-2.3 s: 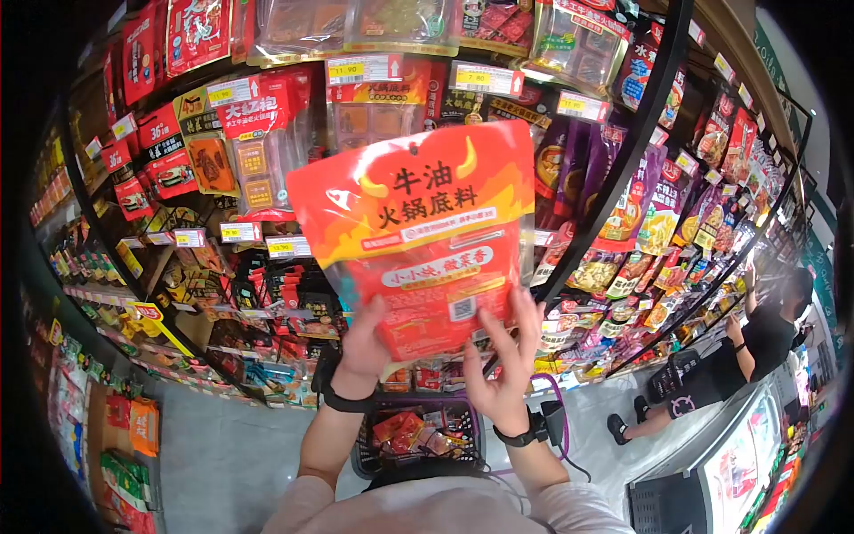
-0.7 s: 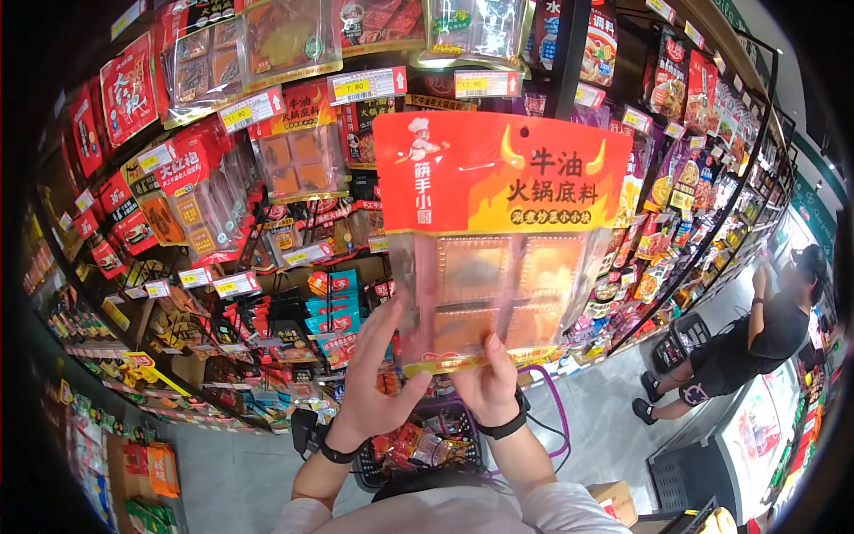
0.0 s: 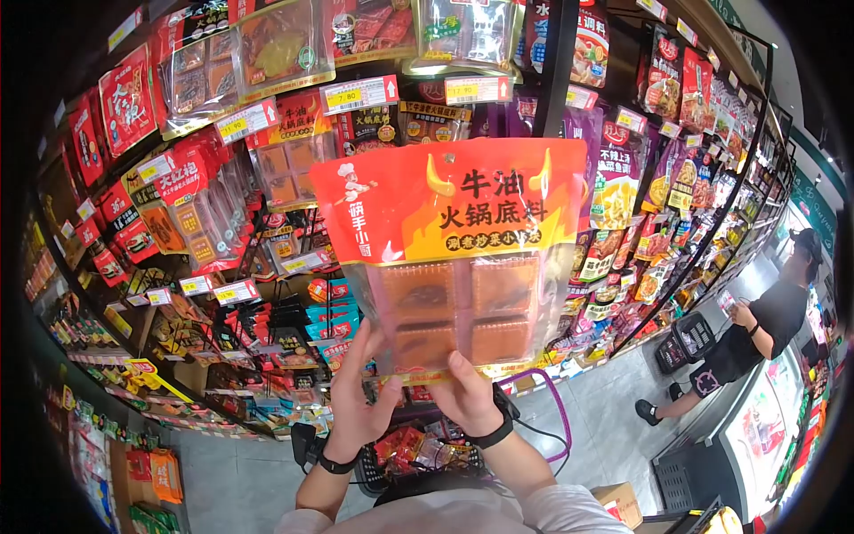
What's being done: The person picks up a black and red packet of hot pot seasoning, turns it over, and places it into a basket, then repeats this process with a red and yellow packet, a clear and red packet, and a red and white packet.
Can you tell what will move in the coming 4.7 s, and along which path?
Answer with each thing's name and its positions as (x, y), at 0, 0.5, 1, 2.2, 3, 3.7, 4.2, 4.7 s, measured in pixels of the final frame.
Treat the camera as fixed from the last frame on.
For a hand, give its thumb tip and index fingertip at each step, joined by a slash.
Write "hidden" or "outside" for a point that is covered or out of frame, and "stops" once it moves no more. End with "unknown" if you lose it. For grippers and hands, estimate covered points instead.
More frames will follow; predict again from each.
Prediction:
red and yellow hot pot seasoning packet: (456, 260) (443, 271) (440, 232) (353, 239) (396, 416) (413, 450) (405, 444) (404, 448)
left hand: (398, 377)/(362, 322) (385, 380)/(354, 330) (387, 387)/(353, 330) (277, 332)/(288, 298) (357, 420)/(357, 413) (402, 447)/(396, 451) (367, 447)/(372, 454) (360, 472)/(365, 473)
right hand: (458, 354)/(423, 331) (438, 357)/(416, 336) (437, 327)/(427, 306) (434, 348)/(419, 321) (420, 418)/(418, 401) (437, 446)/(435, 441) (418, 430)/(413, 421) (360, 217)/(350, 207)

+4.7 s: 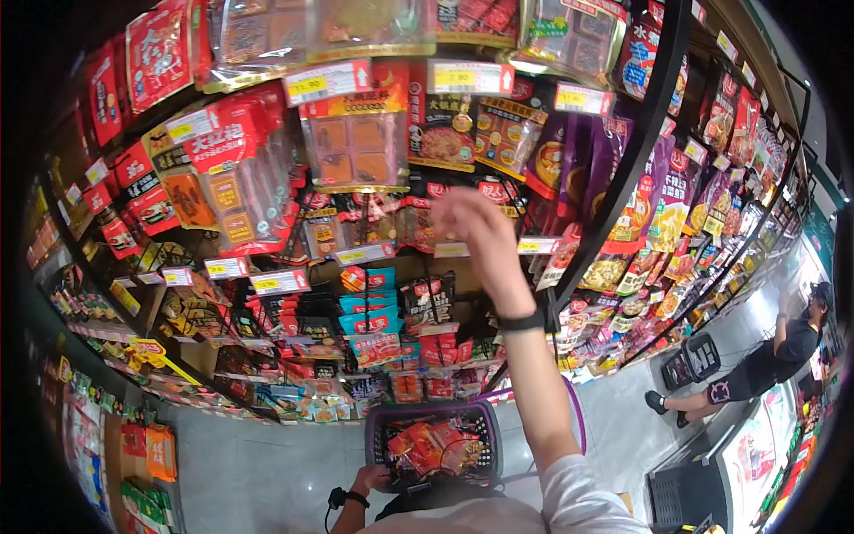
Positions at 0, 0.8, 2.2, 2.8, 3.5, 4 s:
red and yellow hot pot seasoning packet: (355, 131) (367, 138) (380, 310) (446, 317) (484, 303) (513, 275)
left hand: (383, 471)/(387, 472) (376, 450)/(385, 449) (375, 428)/(352, 373) (398, 365)/(406, 335) (436, 357)/(437, 314) (502, 377)/(498, 343)
right hand: (458, 215)/(445, 202) (399, 129)/(400, 124) (409, 385)/(400, 376) (483, 405)/(486, 386) (550, 385)/(545, 369) (565, 372)/(569, 344)

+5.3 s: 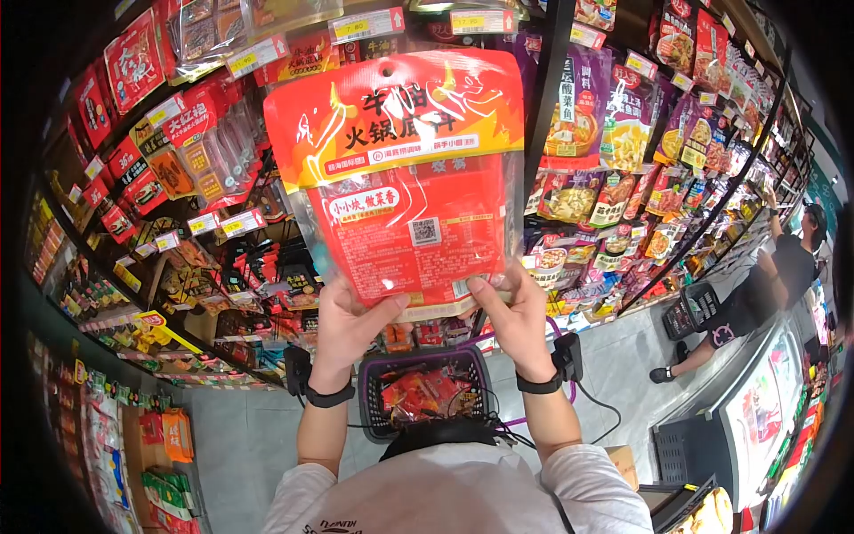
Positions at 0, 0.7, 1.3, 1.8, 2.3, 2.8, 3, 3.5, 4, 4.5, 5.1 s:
red and yellow hot pot seasoning packet: (404, 191) (432, 289) (422, 386) stops
red and yellow hot pot seasoning packet: (296, 64) (296, 64) (296, 64) (296, 64) (296, 64) (296, 64) (296, 64) (296, 64) (290, 98) (266, 103) (249, 146)
left hand: (400, 296)/(393, 266) (421, 350)/(420, 325) (404, 384)/(399, 378) (401, 393)/(398, 389) (388, 416)/(387, 415) (384, 410)/(383, 409) (386, 403)/(386, 402) (357, 386)/(364, 390) (335, 385)/(344, 388) (347, 390)/(354, 393) (353, 397)/(361, 400)
right hand: (475, 282)/(475, 261) (485, 331)/(481, 300) (467, 358)/(462, 350) (450, 373)/(452, 370) (439, 381)/(441, 381) (420, 334)/(416, 333) (382, 267)/(375, 266) (348, 81)/(351, 77) (307, 109)/(314, 103) (301, 93)/(302, 96) (298, 144)/(302, 140)

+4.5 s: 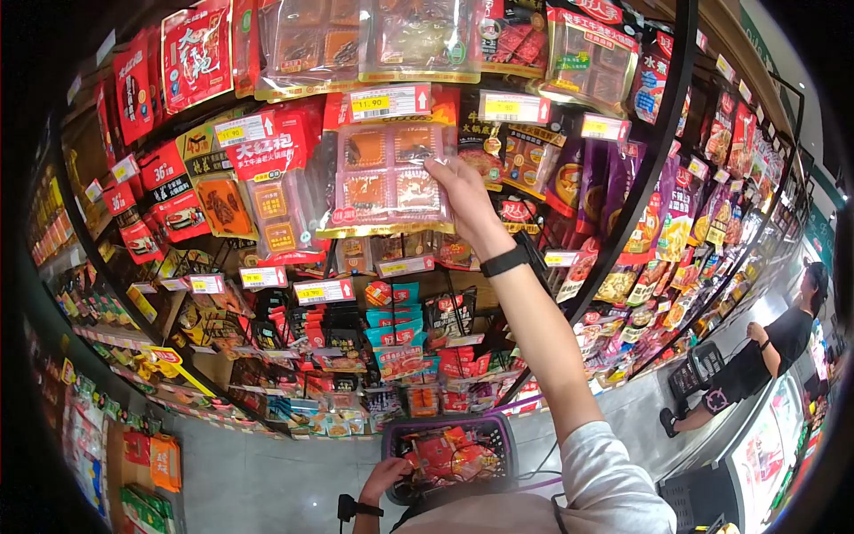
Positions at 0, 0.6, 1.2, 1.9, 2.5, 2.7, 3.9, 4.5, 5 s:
red and yellow hot pot seasoning packet: (391, 163) (392, 218) (467, 280) (560, 294) (585, 301) (593, 303) (627, 316) (643, 305) (646, 310)
left hand: (404, 462)/(409, 464) (410, 469)/(415, 471) (427, 454)/(430, 452) (550, 377)/(548, 349) (559, 358)/(545, 327) (571, 359)/(556, 329) (595, 361)/(598, 338) (609, 349)/(609, 320) (619, 372)/(616, 338)
right hand: (432, 162)/(424, 164) (446, 229)/(440, 222) (526, 316)/(523, 298) (553, 421)/(567, 381) (613, 386)/(629, 356) (617, 386)/(634, 356) (651, 382)/(665, 337) (668, 377)/(655, 354) (653, 391)/(637, 381)

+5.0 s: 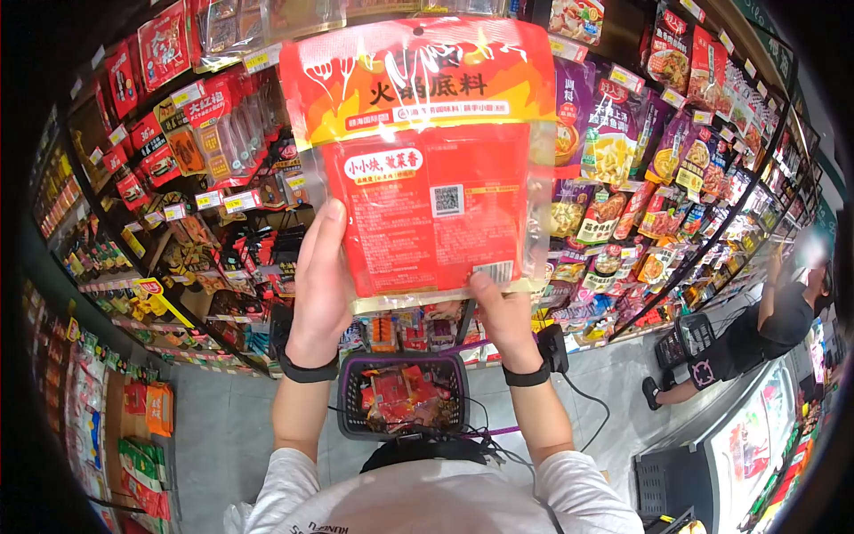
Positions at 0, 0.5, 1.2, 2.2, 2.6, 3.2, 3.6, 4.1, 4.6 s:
red and yellow hot pot seasoning packet: (427, 167) (432, 177) (439, 179) (437, 179) (442, 177) (439, 184) (442, 194) (427, 194) (420, 188)
left hand: (332, 204)/(361, 184) (341, 219)/(371, 201) (394, 239)/(391, 205) (404, 241)/(399, 210) (423, 253)/(409, 217) (427, 262)/(412, 219) (429, 273)/(416, 229) (421, 281)/(412, 243) (415, 275)/(412, 247)
right hand: (471, 275)/(458, 264) (430, 293)/(421, 285) (439, 289)/(432, 272) (440, 283)/(435, 270) (444, 276)/(443, 255) (445, 276)/(442, 253) (444, 283)/(441, 264) (461, 278)/(464, 253) (466, 277)/(472, 247)

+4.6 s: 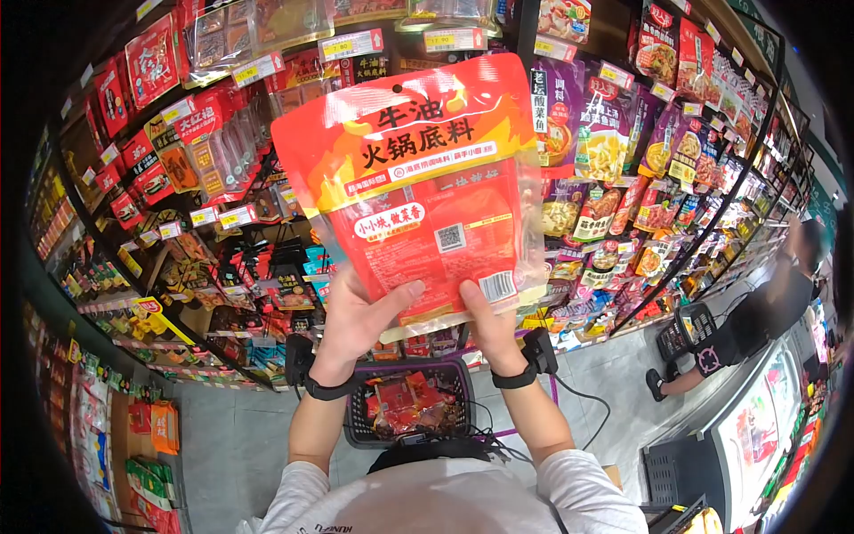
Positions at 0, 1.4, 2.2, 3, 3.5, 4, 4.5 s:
red and yellow hot pot seasoning packet: (419, 198) (415, 214) (418, 218) (419, 226) (415, 223) stops
left hand: (419, 285)/(415, 257) (392, 287)/(388, 252) (400, 292)/(397, 258) (398, 305)/(396, 266) (396, 303)/(394, 268) stops
right hand: (469, 283)/(473, 253) (475, 293)/(469, 267) (468, 284)/(460, 262) (471, 295)/(462, 273) stops

